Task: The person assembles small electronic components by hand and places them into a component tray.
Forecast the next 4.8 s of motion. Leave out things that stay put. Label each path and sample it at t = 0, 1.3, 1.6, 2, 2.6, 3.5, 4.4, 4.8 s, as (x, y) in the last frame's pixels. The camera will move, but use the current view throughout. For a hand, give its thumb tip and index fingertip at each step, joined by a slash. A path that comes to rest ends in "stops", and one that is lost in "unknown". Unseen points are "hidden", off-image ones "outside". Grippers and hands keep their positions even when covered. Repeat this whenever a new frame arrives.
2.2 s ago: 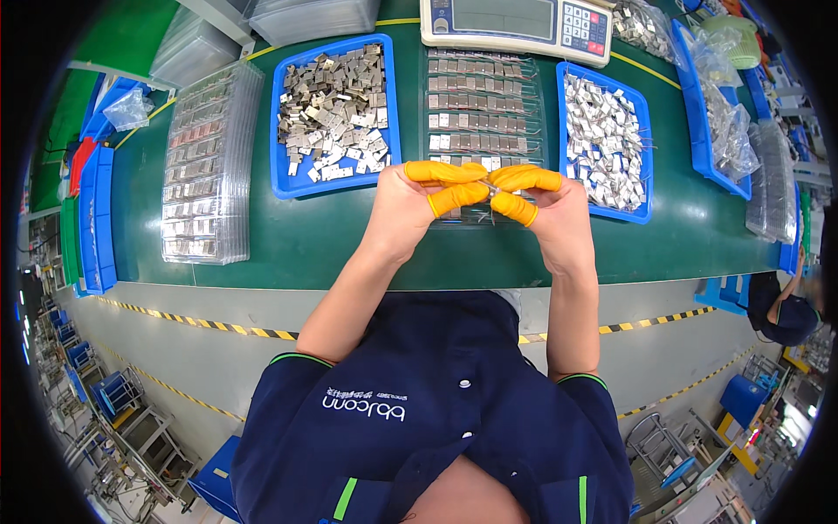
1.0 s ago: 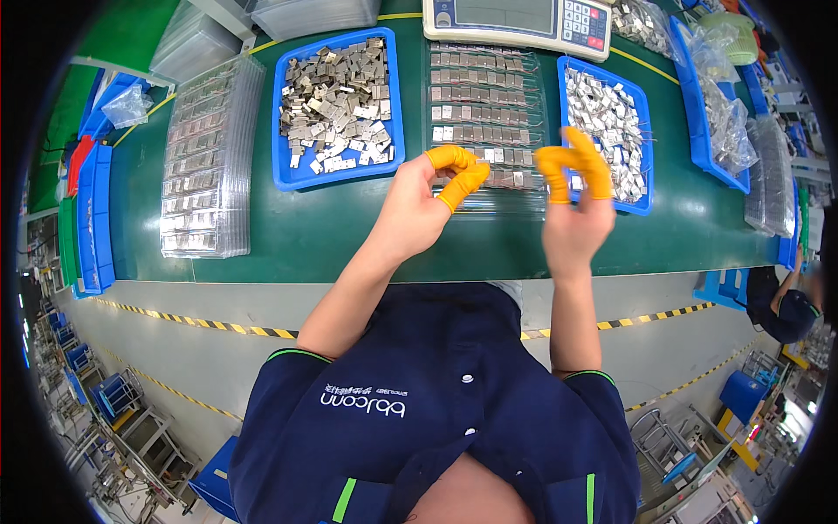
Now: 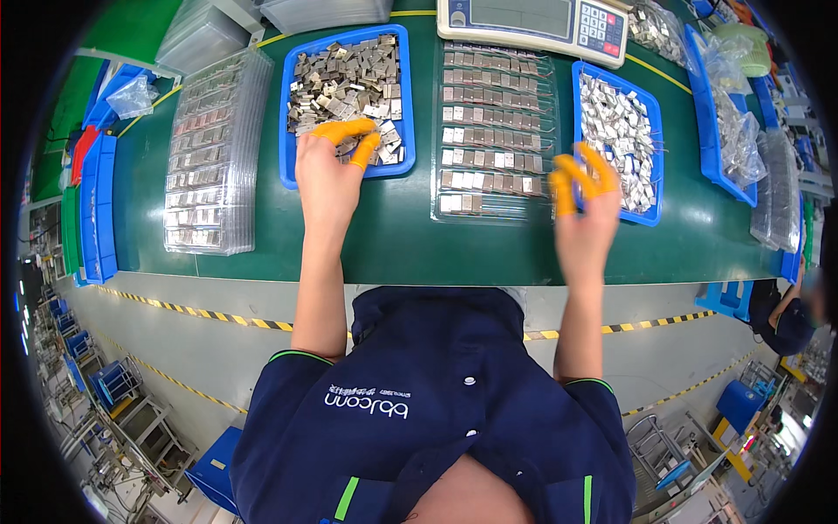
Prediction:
small metal shell: hidden (423, 122) (460, 131) (488, 152) (504, 194) (492, 194) (488, 205) (488, 205)
white wired insert: hidden (638, 146) (630, 143) (507, 158) (512, 200) hidden hidden hidden
left hand: (369, 142)/(360, 127) (403, 130)/(402, 108) (454, 145)/(453, 121) (481, 163)/(479, 138) (493, 203)/(495, 178) (488, 189)/(488, 183) (376, 135)/(391, 131) (358, 142)/(349, 125)
right hand: (553, 184)/(565, 162) (639, 158)/(647, 148) (629, 159)/(640, 144) (520, 173)/(525, 151) (506, 204)/(504, 173) (509, 195)/(512, 168) (508, 219)/(511, 207) (593, 167)/(610, 149)

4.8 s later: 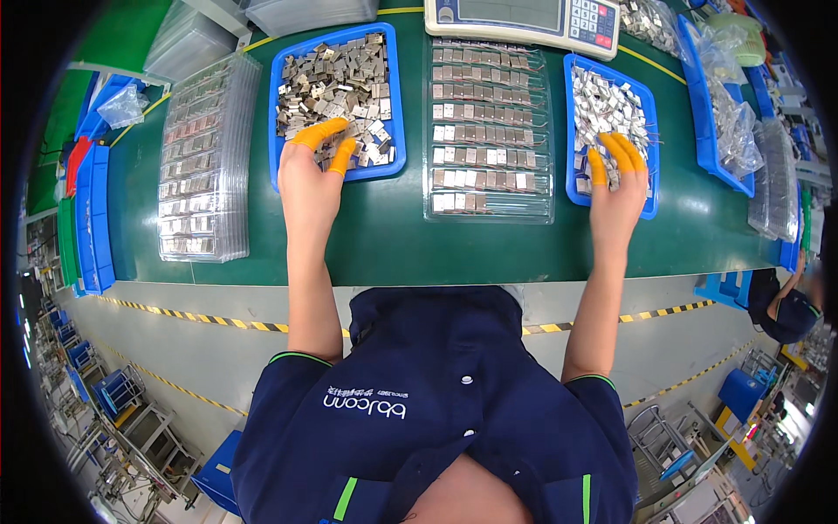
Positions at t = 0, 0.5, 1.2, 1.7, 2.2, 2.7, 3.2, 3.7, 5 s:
small metal shell: hidden hidden (417, 109) (473, 152) (479, 171) (496, 161) (492, 195) hidden (492, 203)
white wired insert: hidden (598, 136) (554, 149) (494, 159) (489, 174) hidden hidden hidden hidden
left hand: (349, 144)/(339, 127) (369, 139)/(356, 119) (409, 121)/(400, 97) (464, 168)/(461, 143) (468, 190)/(465, 159) (483, 178)/(486, 155) (486, 189)/(485, 188) (481, 189)/(481, 189) (338, 133)/(327, 121)
right hand: (586, 161)/(603, 142) (604, 149)/(614, 146) (562, 167)/(570, 153) (496, 180)/(507, 160) (494, 198)/(502, 179) (501, 187)/(507, 162) (510, 196)/(518, 154) (513, 203)/(523, 189) (587, 168)/(592, 149)

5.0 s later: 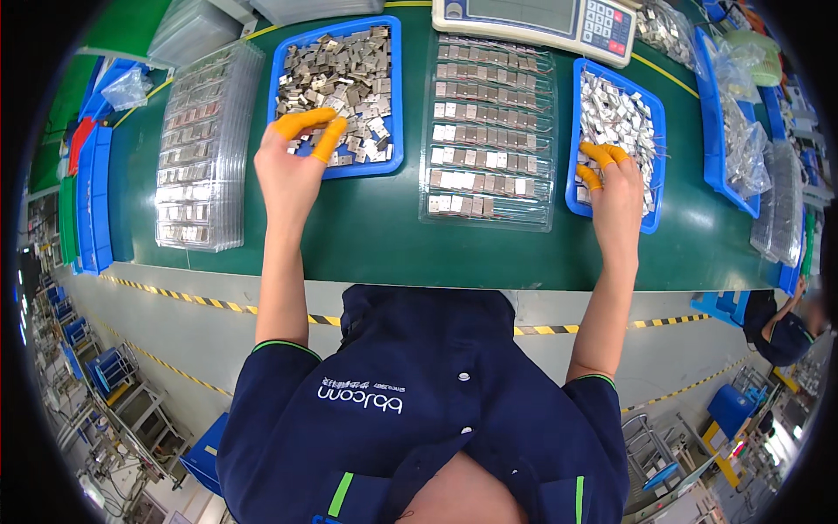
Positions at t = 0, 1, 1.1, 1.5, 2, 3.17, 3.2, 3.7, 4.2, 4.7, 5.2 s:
small metal shell: hidden (383, 122) (398, 131) (463, 137) (483, 159) (512, 181) (511, 182) (505, 194) (501, 204) stops
white wired insert: hidden (620, 160) (621, 159) (547, 152) (499, 161) hidden hidden hidden hidden hidden hidden
left hand: (336, 127)/(325, 115) (364, 121)/(370, 105) (379, 137)/(387, 119) (457, 148)/(457, 125) (471, 174)/(479, 150) (495, 182)/(498, 174) (497, 186)/(500, 178) (495, 194)/(498, 186) (494, 191)/(499, 188) (383, 135)/(396, 129) (320, 134)/(317, 119)
right hand: (591, 175)/(597, 156) (619, 167)/(636, 154) (619, 165)/(641, 149) (552, 167)/(558, 148) (513, 178)/(517, 155) (528, 191)/(531, 174) (526, 193)/(528, 177) (529, 199)/(535, 170) (513, 200)/(522, 185) (516, 221)/(520, 207) (592, 170)/(605, 161)

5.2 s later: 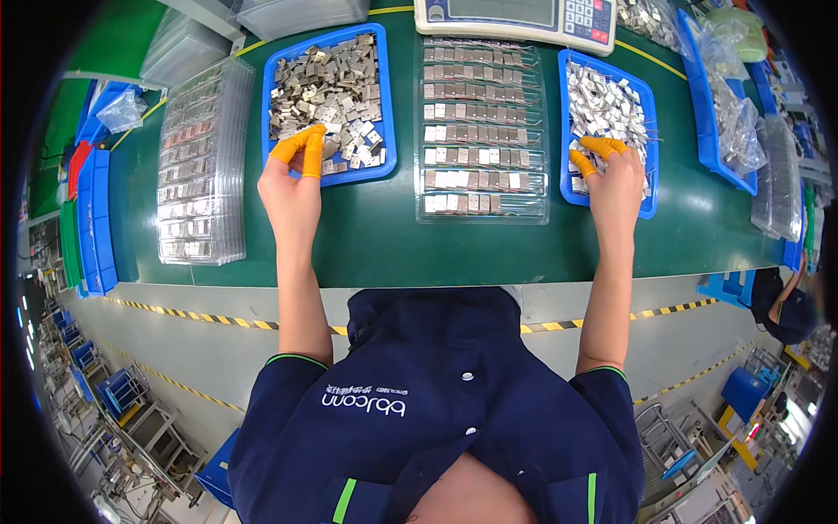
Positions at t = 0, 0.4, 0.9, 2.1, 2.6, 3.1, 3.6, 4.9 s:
small metal shell: hidden hidden (356, 122) (430, 159) (466, 156) (481, 170) (492, 223) (506, 204)
white wired insert: hidden hidden (602, 147) (516, 151) (490, 157) (493, 171) (496, 230) hidden
left hand: (316, 143)/(312, 128) (341, 144)/(328, 124) (346, 134)/(334, 115) (421, 173)/(429, 139) (460, 166)/(455, 138) (470, 184)/(471, 155) (475, 227)/(480, 207) (483, 188)/(489, 176)
right hand: (587, 161)/(599, 150) (584, 159)/(595, 151) (608, 154)/(617, 144) (527, 167)/(529, 140) (510, 170)/(511, 149) (510, 180)/(513, 160) (499, 236)/(495, 206) (523, 205)/(526, 192)

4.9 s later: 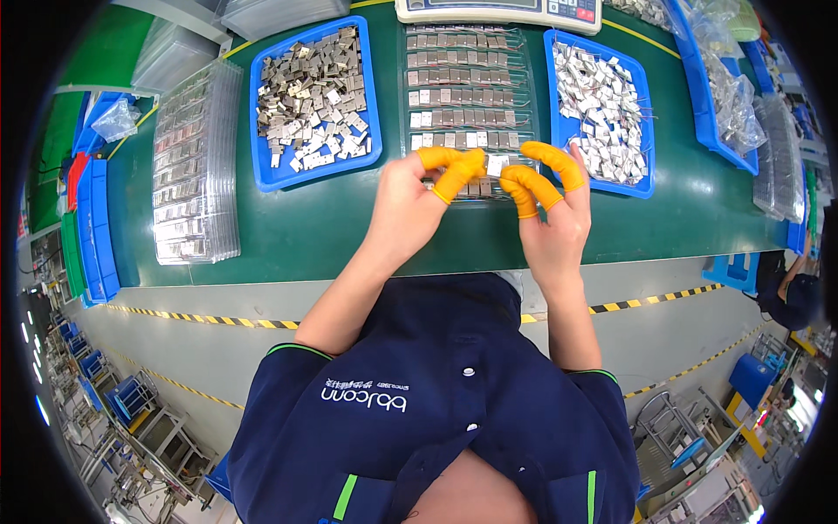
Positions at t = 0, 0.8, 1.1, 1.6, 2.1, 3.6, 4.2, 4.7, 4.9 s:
small metal shell: hidden hidden hidden hidden hidden (440, 160) (468, 167) (484, 179) (491, 187)
white wired insert: hidden hidden hidden (583, 120) (604, 125) (543, 143) (490, 163) (498, 183) (500, 195)
left hand: (471, 173)/(477, 161) (314, 141)/(303, 127) (313, 140)/(302, 123) (295, 127)/(286, 114) (336, 126)/(325, 112) (433, 161)/(433, 141) (460, 179)/(464, 156) (472, 185)/(476, 166) (485, 194)/(488, 154)
right hand: (513, 189)/(515, 174) (590, 154)/(600, 132) (575, 118)/(588, 100) (597, 130)/(603, 117) (605, 132)/(616, 126) (551, 160)/(550, 137) (497, 179)/(503, 160) (498, 196)/(511, 158) (491, 215)/(498, 172)

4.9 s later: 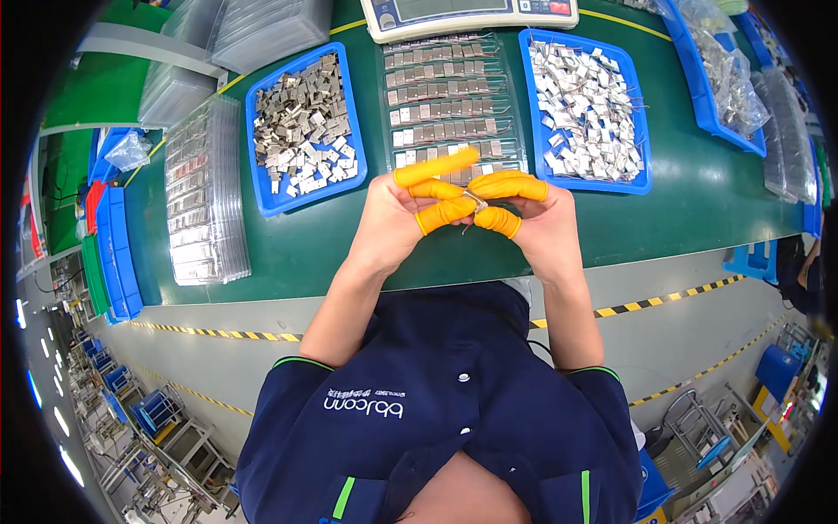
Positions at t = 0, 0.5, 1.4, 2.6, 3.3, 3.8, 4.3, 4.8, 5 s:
small metal shell: (471, 198) (469, 224) (468, 219) (490, 196) (490, 196) (490, 196) (490, 196) hidden hidden
white wired insert: (481, 204) (473, 233) hidden hidden hidden hidden hidden hidden hidden
small metal shell: hidden hidden hidden hidden hidden hidden (370, 150) (456, 167) (456, 187)
white wired insert: hidden hidden hidden hidden hidden (574, 111) (615, 110) (478, 174) (473, 190)
left hand: (464, 205)/(467, 164) (466, 228)/(463, 153) (460, 234)/(459, 218) (407, 195)/(407, 174) (315, 151)/(301, 139) (322, 133)/(310, 131) (360, 153)/(361, 123) (447, 184)/(459, 166) (448, 201)/(455, 183)
right hand: (473, 226)/(477, 181) (463, 251)/(457, 209) (487, 240)/(485, 213) (513, 207)/(516, 198) (575, 139)/(583, 119) (589, 124)/(593, 114) (613, 127)/(618, 113) (491, 189)/(491, 171) (489, 201)/(489, 186)

